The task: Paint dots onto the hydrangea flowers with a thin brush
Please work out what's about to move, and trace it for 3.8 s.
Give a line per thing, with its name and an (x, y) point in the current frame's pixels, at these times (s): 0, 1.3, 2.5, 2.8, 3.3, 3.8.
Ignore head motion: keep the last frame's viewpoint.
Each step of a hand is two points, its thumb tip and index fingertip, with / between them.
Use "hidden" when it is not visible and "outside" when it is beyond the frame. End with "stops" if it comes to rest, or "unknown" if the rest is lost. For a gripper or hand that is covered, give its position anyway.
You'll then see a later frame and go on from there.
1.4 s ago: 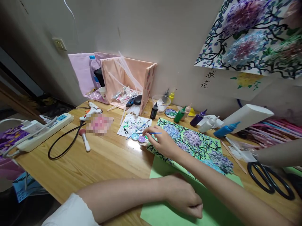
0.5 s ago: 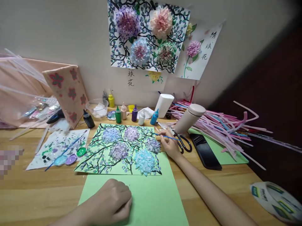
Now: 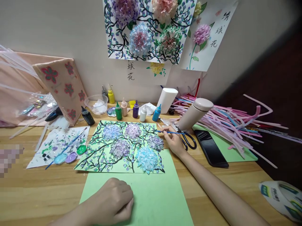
thin blue paintbrush: (168, 132) (168, 130) (172, 130) (174, 121) (55, 149) (49, 151)
left hand: (128, 199)/(124, 208) (129, 200)/(124, 208) (128, 200)/(123, 207) (129, 204)/(123, 208) (134, 213)/(128, 211) (137, 216)/(130, 212)
right hand: (164, 132)/(162, 133) (165, 130)/(163, 130) (168, 129)/(165, 130) (164, 119)/(158, 121) (47, 157)/(56, 160) (38, 159)/(46, 163)

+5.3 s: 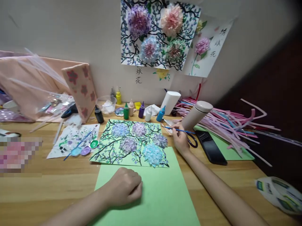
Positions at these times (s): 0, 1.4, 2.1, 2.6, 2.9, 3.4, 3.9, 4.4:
thin blue paintbrush: (178, 130) (176, 129) (175, 129) (179, 130) (138, 139) (83, 145) (80, 148) (173, 124)
right hand: (173, 127)/(171, 128) (172, 128)/(169, 128) (173, 128)/(170, 128) (176, 128)/(172, 127) (131, 139)/(125, 140) (76, 148)/(75, 152) (74, 151)/(73, 155) (165, 122)/(163, 122)

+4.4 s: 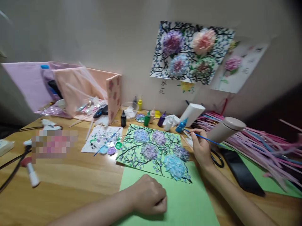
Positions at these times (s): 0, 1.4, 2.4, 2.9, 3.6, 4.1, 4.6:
thin blue paintbrush: (201, 137) (198, 144) (199, 143) (200, 143) (203, 147) (112, 141) (115, 141)
left hand: (161, 200)/(156, 201) (163, 187)/(159, 196) (159, 187)/(157, 198) (159, 186)/(156, 199) (163, 192)/(158, 198) (165, 200)/(161, 198) (165, 199)/(160, 198)
right hand: (192, 133)/(189, 133) (195, 142)/(193, 143) (195, 141)/(193, 142) (196, 141)/(193, 142) (186, 143)/(182, 141) (106, 145)/(105, 147) (110, 144)/(107, 146)

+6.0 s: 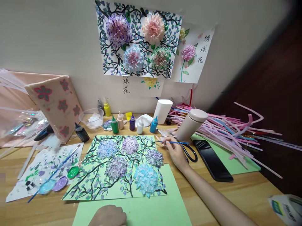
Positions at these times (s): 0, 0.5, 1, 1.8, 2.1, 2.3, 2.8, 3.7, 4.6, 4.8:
thin blue paintbrush: (172, 142) (170, 143) (169, 144) (170, 145) (170, 144) (169, 145) (169, 144) (43, 185) (170, 150) (178, 146)
right hand: (166, 141)/(163, 143) (164, 142)/(160, 143) (164, 142)/(160, 143) (164, 143)/(157, 143) (164, 143)/(158, 142) (164, 143)/(157, 142) (165, 142)/(159, 143) (39, 191)/(30, 197) (160, 146)/(154, 146) (172, 144)/(169, 146)

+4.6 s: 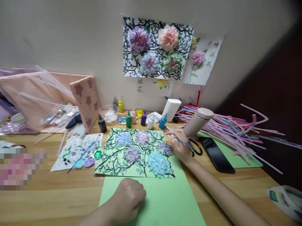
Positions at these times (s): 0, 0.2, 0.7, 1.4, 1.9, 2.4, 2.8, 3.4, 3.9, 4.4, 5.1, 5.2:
thin blue paintbrush: (179, 140) (186, 138) (180, 138) (184, 137) (184, 137) (184, 137) (181, 138) (179, 138) (179, 138) (187, 138) (83, 155) (83, 157)
left hand: (138, 198)/(136, 204) (139, 192)/(137, 202) (138, 189)/(137, 202) (139, 187)/(139, 200) (138, 188)/(138, 200) (138, 189)/(138, 200) (138, 189)/(138, 201) (139, 186)/(137, 200) (139, 189)/(139, 201) (140, 196)/(137, 203) (145, 208)/(140, 209) (145, 209)/(140, 209)
right hand: (171, 136)/(166, 136) (180, 137)/(177, 139) (176, 137)/(175, 141) (178, 136)/(176, 139) (178, 136)/(176, 138) (177, 136)/(175, 138) (175, 137)/(173, 138) (175, 137)/(172, 139) (175, 137)/(172, 139) (179, 137)/(176, 138) (78, 160)/(75, 165) (79, 161)/(77, 166)

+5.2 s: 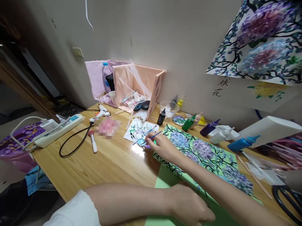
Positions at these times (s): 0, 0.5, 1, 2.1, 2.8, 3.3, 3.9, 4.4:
thin blue paintbrush: (151, 137) (172, 135) (291, 175) (292, 178) (291, 179) (293, 178) (291, 177) outside
left hand: (200, 224)/(196, 220) (198, 221)/(196, 217) (198, 205)/(199, 210) (204, 199)/(205, 213) (210, 204)/(199, 212) (204, 200)/(203, 214) (204, 203)/(203, 215) (195, 211)/(196, 212)
right hand: (148, 138)/(145, 142) (166, 135)/(161, 137) (269, 165)/(263, 164) (271, 171)/(266, 172) (270, 171)/(266, 173) (271, 170)/(266, 172) (273, 170)/(266, 172) (264, 168)/(251, 167)

